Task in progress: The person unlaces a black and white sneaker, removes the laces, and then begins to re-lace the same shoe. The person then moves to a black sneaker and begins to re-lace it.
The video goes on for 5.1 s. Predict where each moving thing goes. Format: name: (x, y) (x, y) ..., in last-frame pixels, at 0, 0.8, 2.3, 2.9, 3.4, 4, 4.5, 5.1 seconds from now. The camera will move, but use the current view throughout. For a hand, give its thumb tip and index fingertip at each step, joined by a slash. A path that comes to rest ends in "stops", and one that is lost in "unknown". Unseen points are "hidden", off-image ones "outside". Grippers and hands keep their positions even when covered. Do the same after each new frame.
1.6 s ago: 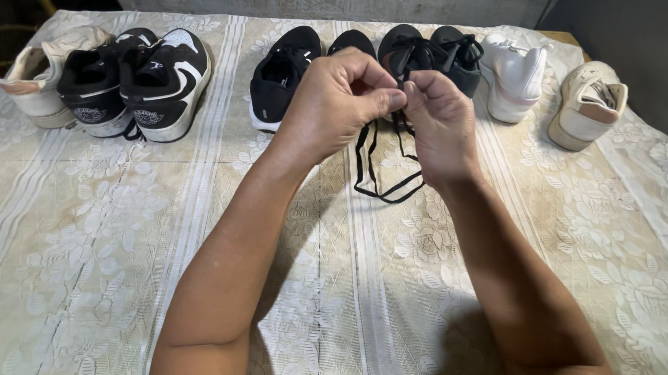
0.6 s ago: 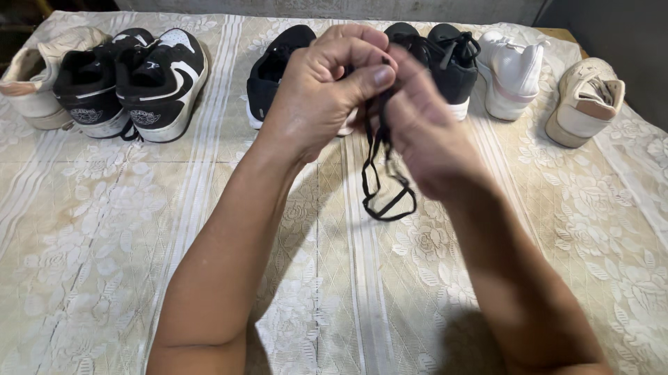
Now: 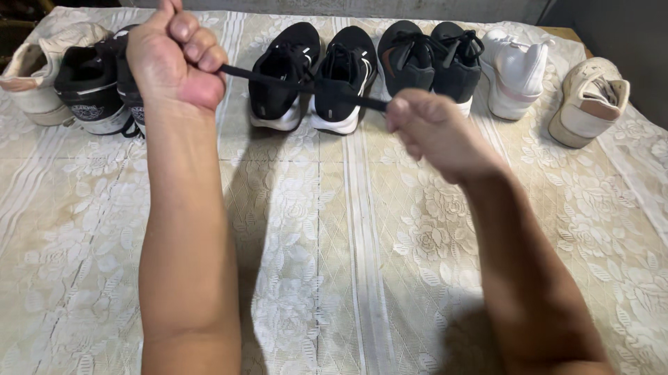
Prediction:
loose black shoelace: (305, 87) (434, 153) hidden (217, 70) (215, 76) (212, 87) stops
black running sneaker with white swoosh: (284, 75) (284, 75) (284, 75) (284, 75) (284, 75) (287, 66) (297, 22) (409, 169)
left hand: (162, 0)/(176, 12) (411, 90)/(428, 92) (173, 48)/(167, 46) (218, 112)/(212, 108) (275, 82)/(258, 63) (273, 113)/(260, 84) (261, 82)/(247, 57) (304, 146)/(318, 149)
right hand: (392, 102)/(393, 132) (502, 46)/(476, 77) (289, 234)/(287, 203) (289, 236)/(287, 203) (291, 237)/(286, 203) (291, 239)/(285, 203) (293, 232)/(284, 196) (521, 47)/(499, 44)

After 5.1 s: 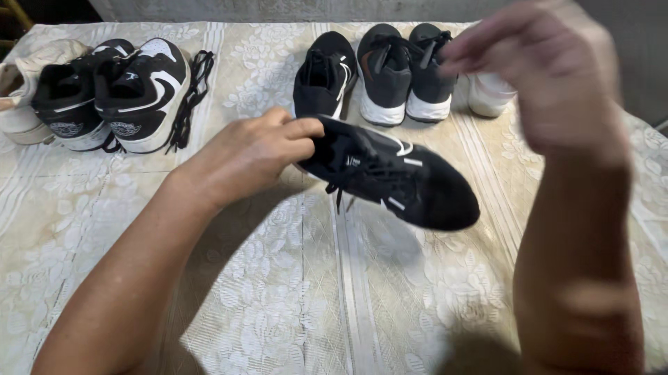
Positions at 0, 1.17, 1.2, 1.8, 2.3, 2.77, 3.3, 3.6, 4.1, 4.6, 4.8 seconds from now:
black running sneaker with white swoosh: (381, 173) (377, 193) (376, 192) (371, 205) (370, 204) (372, 204) (374, 202) (374, 204) (364, 201) stops
left hand: (284, 153)/(299, 156) (302, 151)/(318, 141) (308, 151)/(322, 142) (333, 186)/(337, 179) (332, 175)/(326, 164) (332, 158)/(323, 154) (332, 195)/(320, 185) (335, 196)/(329, 192) (284, 126)/(282, 133) (145, 64)/(130, 72) (280, 134)/(283, 107)
right hand: (483, 49)/(463, 46) (362, 168)/(356, 158) (363, 167)/(358, 157) (355, 184)/(345, 174) (363, 182)/(365, 181) (375, 180)/(367, 177) (399, 136)/(374, 150) (373, 169)/(359, 167) (363, 220)/(351, 186) (352, 193)/(355, 187) (358, 191)/(356, 184)

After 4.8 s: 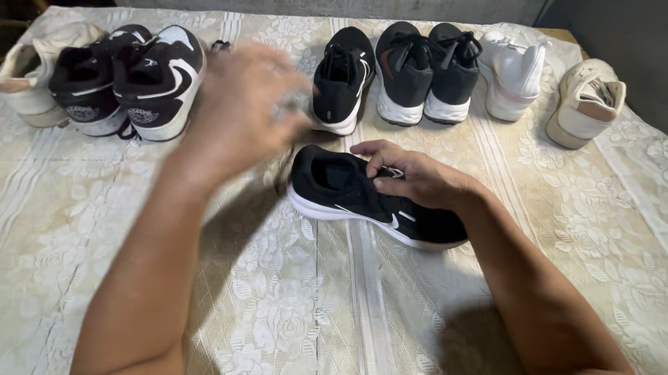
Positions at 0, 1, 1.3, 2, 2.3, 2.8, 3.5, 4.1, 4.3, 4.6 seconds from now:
black running sneaker with white swoosh: (376, 200) (377, 202) (378, 200) (385, 199) (388, 199) (392, 198) (385, 196) (384, 197) (370, 200) (371, 205)
left hand: (302, 127)/(306, 100) (261, 58)/(277, 55) (205, 9)/(205, 7) (54, 8)/outside (351, 179)/(356, 168) (359, 179)/(367, 171) (148, 48)/(128, 13) (346, 181)/(350, 174) (336, 170)/(348, 162) (330, 170)/(343, 162)
right hand: (375, 189)/(373, 182) (370, 194)/(373, 183) (368, 186)/(370, 177) (378, 177)/(383, 168) (400, 123)/(406, 123) (548, 85)/(532, 103) (381, 163)/(377, 151) (380, 160)/(382, 151) (375, 174)/(373, 163) (365, 182)/(364, 174)

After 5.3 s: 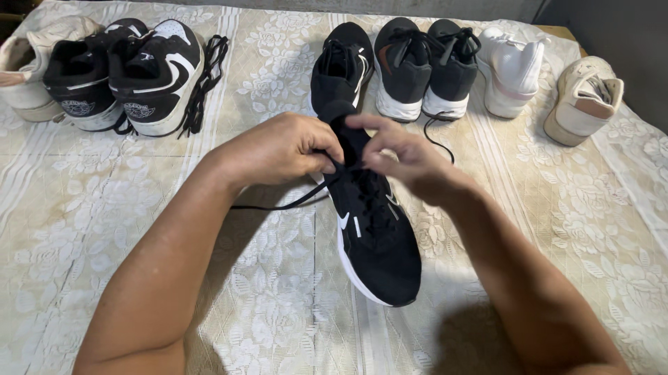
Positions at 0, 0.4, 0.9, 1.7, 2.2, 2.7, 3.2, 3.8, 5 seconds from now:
black running sneaker with white swoosh: (367, 206) (373, 208) (365, 205) (368, 206) (371, 211) (371, 216) (373, 218) (348, 214) (345, 218)
left hand: (327, 166)/(340, 160) (331, 171)/(345, 161) (323, 166)/(339, 159) (327, 169)/(339, 161) (330, 171)/(340, 166) (330, 187)/(338, 176) (355, 183)/(348, 186) (332, 161)/(326, 160) (332, 145)/(327, 142)
right hand: (370, 167)/(369, 172) (367, 172)/(365, 169) (411, 122)/(412, 115) (401, 131)/(401, 124) (357, 176)/(355, 170) (372, 135)/(373, 135) (409, 135)/(415, 100) (382, 167)/(372, 162) (381, 176)/(371, 171)

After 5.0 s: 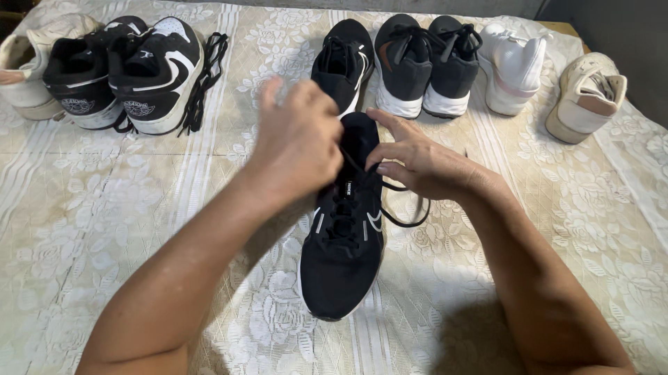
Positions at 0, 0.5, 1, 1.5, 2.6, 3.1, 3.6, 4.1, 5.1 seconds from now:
black running sneaker with white swoosh: (344, 216) (321, 217) (322, 212) (322, 215) (320, 214) (318, 215) (318, 216) (316, 218) (343, 205)
left hand: (332, 143)/(327, 140) (343, 179)/(349, 171) (285, 105)/(279, 91) (344, 171)/(346, 171) (339, 170)/(343, 174) (335, 163)/(340, 159) (200, 14)/(204, 14) outside (323, 174)/(331, 165)
right hand: (380, 174)/(371, 169) (370, 181)/(371, 171) (371, 180)/(369, 174) (370, 180)/(368, 171) (366, 189)/(363, 178) (366, 196)/(364, 186) (361, 210)/(363, 187) (323, 205)/(319, 186) (364, 187)/(359, 183)

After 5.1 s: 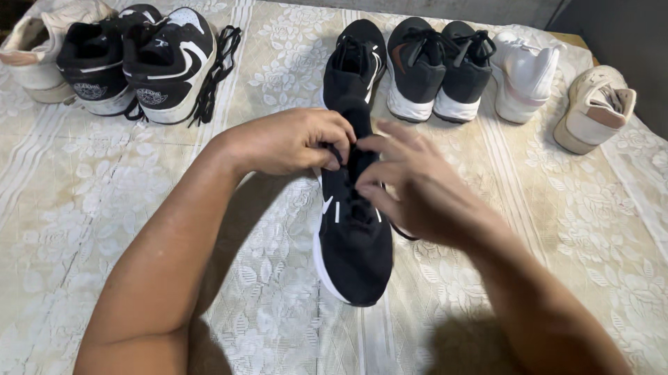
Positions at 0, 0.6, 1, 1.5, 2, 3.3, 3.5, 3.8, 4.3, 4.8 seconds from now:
black running sneaker with white swoosh: (353, 204) (332, 205) (332, 207) (350, 208) (349, 205) (349, 210) (349, 213) (346, 205) stops
left hand: (334, 172)/(342, 164) (308, 167)/(319, 159) (314, 174)/(324, 167) (315, 180)/(327, 173) (317, 188)/(324, 174) (352, 211)/(337, 182) (364, 188)/(348, 178) (289, 101)/(295, 109) (255, 77)/(241, 58) (333, 199)/(330, 189)
right hand: (375, 187)/(370, 183) (369, 202)/(367, 197) (334, 209)/(344, 192) (364, 195)/(370, 196) (370, 187)/(370, 173) (370, 195)/(378, 187) (387, 178)/(388, 185) (517, 85)/(492, 117) (416, 138)/(420, 123) (355, 201)/(353, 195)

